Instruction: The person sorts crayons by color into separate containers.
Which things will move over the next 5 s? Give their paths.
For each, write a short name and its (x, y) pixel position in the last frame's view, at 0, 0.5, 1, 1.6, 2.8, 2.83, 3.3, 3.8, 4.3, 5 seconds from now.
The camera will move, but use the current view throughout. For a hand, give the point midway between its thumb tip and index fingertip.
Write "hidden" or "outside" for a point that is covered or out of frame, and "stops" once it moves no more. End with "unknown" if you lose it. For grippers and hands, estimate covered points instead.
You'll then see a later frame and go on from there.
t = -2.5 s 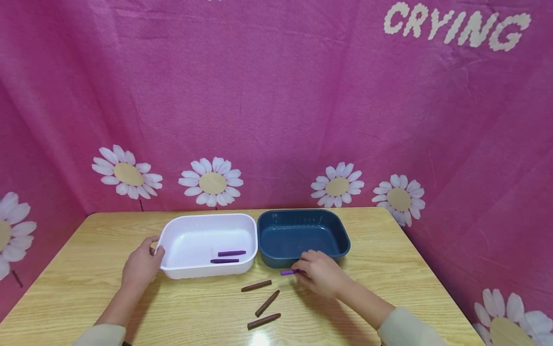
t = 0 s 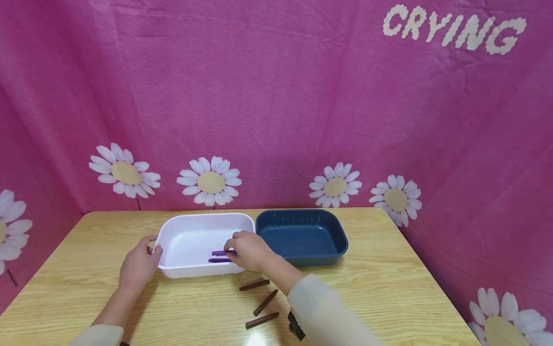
left hand: (166, 239) (166, 239) (166, 239) (166, 240) (167, 240) (167, 240) (167, 239) (167, 239) (167, 238) (178, 237)
right hand: (232, 251) (230, 251) (231, 250) (232, 247) (267, 239) (269, 239) (302, 232) (337, 227) (343, 228) (342, 230)

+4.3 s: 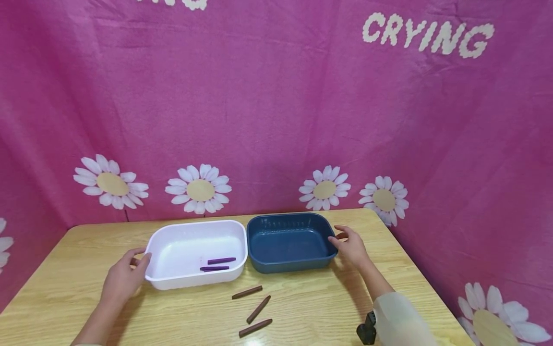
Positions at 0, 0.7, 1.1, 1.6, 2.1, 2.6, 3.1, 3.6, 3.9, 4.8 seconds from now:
brown crayon: (255, 328) (255, 328) (255, 328) (255, 328) (256, 326) (262, 326) (259, 298) (258, 270) (262, 255) (274, 243)
left hand: (156, 248) (167, 246) (204, 261) (245, 307) (257, 329) (259, 325) (258, 297) (259, 269) (262, 255) (273, 242)

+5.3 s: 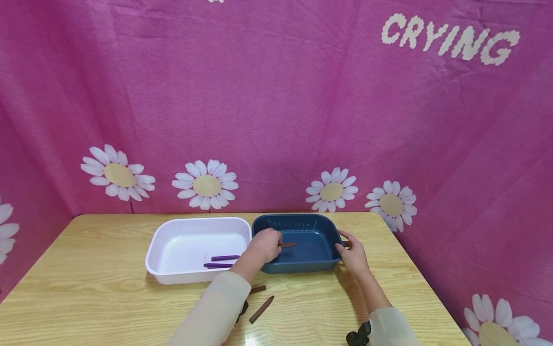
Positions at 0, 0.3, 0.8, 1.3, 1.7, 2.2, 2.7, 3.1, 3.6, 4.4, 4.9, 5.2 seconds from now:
brown crayon: (285, 246) (283, 254) stops
brown crayon: (257, 289) (257, 289) (257, 289) (257, 289) (257, 289) (257, 289) (257, 289) (255, 290) (258, 290) (262, 281) (267, 260) (270, 251)
left hand: (284, 245) (283, 247) (284, 245) (283, 245) (278, 249) (266, 261) (261, 277) (260, 286) (258, 288) (262, 279) (267, 259) (272, 250)

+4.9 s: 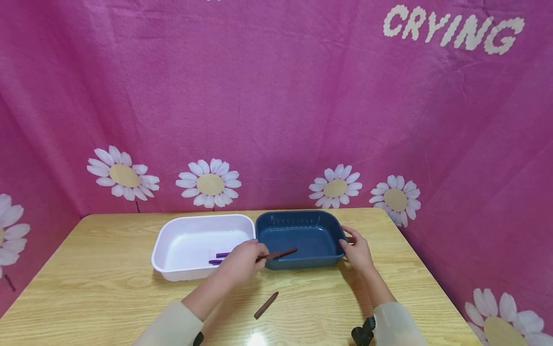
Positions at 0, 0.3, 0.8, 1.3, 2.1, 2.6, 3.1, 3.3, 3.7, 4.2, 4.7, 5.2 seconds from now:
brown crayon: (270, 256) (272, 247) (280, 237) (283, 238) (283, 249) hidden hidden hidden (276, 242) stops
left hand: (270, 256) (276, 247) (283, 237) (286, 238) (284, 239) (287, 238) (287, 238) (284, 240) (278, 246) (270, 257) (267, 275) (267, 298)

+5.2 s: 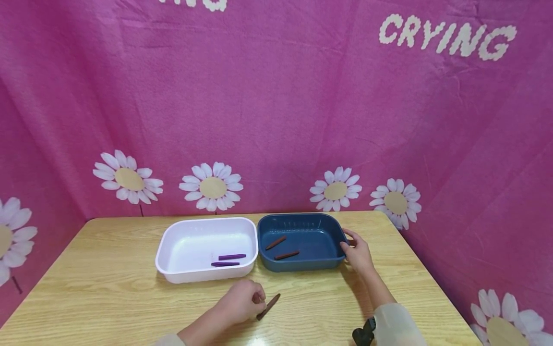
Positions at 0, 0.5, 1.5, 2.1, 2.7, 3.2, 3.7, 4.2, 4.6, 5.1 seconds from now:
brown crayon: (269, 307) (273, 302) (272, 296) (277, 272) (278, 262) (278, 255) (281, 247) stops
left hand: (269, 299) (274, 303) (272, 296) (279, 272) (282, 262) (281, 254) (284, 247) (287, 242) stops

